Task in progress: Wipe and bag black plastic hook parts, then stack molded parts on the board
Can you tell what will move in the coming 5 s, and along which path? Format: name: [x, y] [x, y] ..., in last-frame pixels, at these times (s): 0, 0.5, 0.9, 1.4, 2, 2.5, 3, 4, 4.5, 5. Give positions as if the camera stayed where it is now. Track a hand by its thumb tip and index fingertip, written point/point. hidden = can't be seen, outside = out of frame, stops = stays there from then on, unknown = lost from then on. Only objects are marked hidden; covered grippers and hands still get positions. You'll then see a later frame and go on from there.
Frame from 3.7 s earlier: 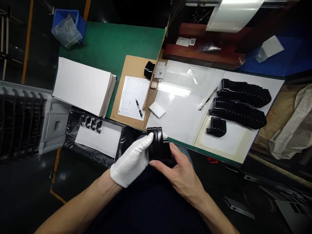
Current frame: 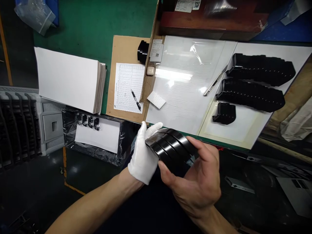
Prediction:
bunch of glossy black plastic hook parts: [172, 150] [152, 138] [156, 148] [152, 153] [188, 162] [197, 161] [183, 154] [212, 154] [153, 150] hidden
left hand: [145, 122]/[163, 124] [162, 136]/[167, 127] [153, 130]/[165, 124] [164, 142]/[169, 130] [145, 137]/[165, 131] [147, 133]/[169, 129] [142, 124]/[168, 123] [134, 122]/[168, 121] [157, 130]/[178, 133] [137, 117]/[163, 120]
right hand: [158, 157]/[188, 136] [164, 161]/[162, 148] [217, 140]/[191, 143] [158, 172]/[159, 160] [215, 159]/[189, 157] [226, 164]/[191, 160] [201, 161]/[180, 153] [245, 157]/[210, 159] [147, 175]/[150, 150] [212, 146]/[190, 143]

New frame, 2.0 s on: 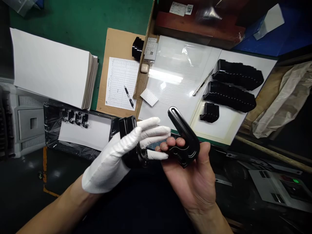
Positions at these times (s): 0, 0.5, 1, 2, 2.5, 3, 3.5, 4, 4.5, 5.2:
bunch of glossy black plastic hook parts: [181, 140] [185, 141] [178, 135] [196, 134] [152, 136] [180, 124] [173, 123] [170, 124] [287, 99] [269, 80]
left hand: [139, 123]/[159, 119] [141, 120]/[162, 118] [137, 110]/[161, 113] [129, 106]/[161, 110] [152, 115]/[171, 122] [131, 104]/[157, 110] [127, 101]/[150, 107] [192, 115]/[193, 109] [311, 86]/[276, 92] [241, 91]/[224, 95]
right hand: [204, 143]/[180, 144] [213, 146]/[183, 146] [191, 144]/[173, 139] [229, 138]/[200, 141] [140, 164]/[144, 139] [201, 131]/[182, 131] [193, 132]/[172, 132] [163, 145]/[180, 117] [299, 106]/[310, 100] [274, 80]/[275, 80]

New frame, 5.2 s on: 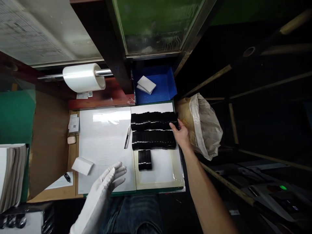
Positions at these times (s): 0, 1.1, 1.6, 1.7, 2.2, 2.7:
small stack of black plastic hook parts: [54, 132] [54, 132] [51, 127] [56, 135] [82, 185] [120, 175]
left hand: [114, 169]/[119, 164] outside outside/[14, 152] unknown

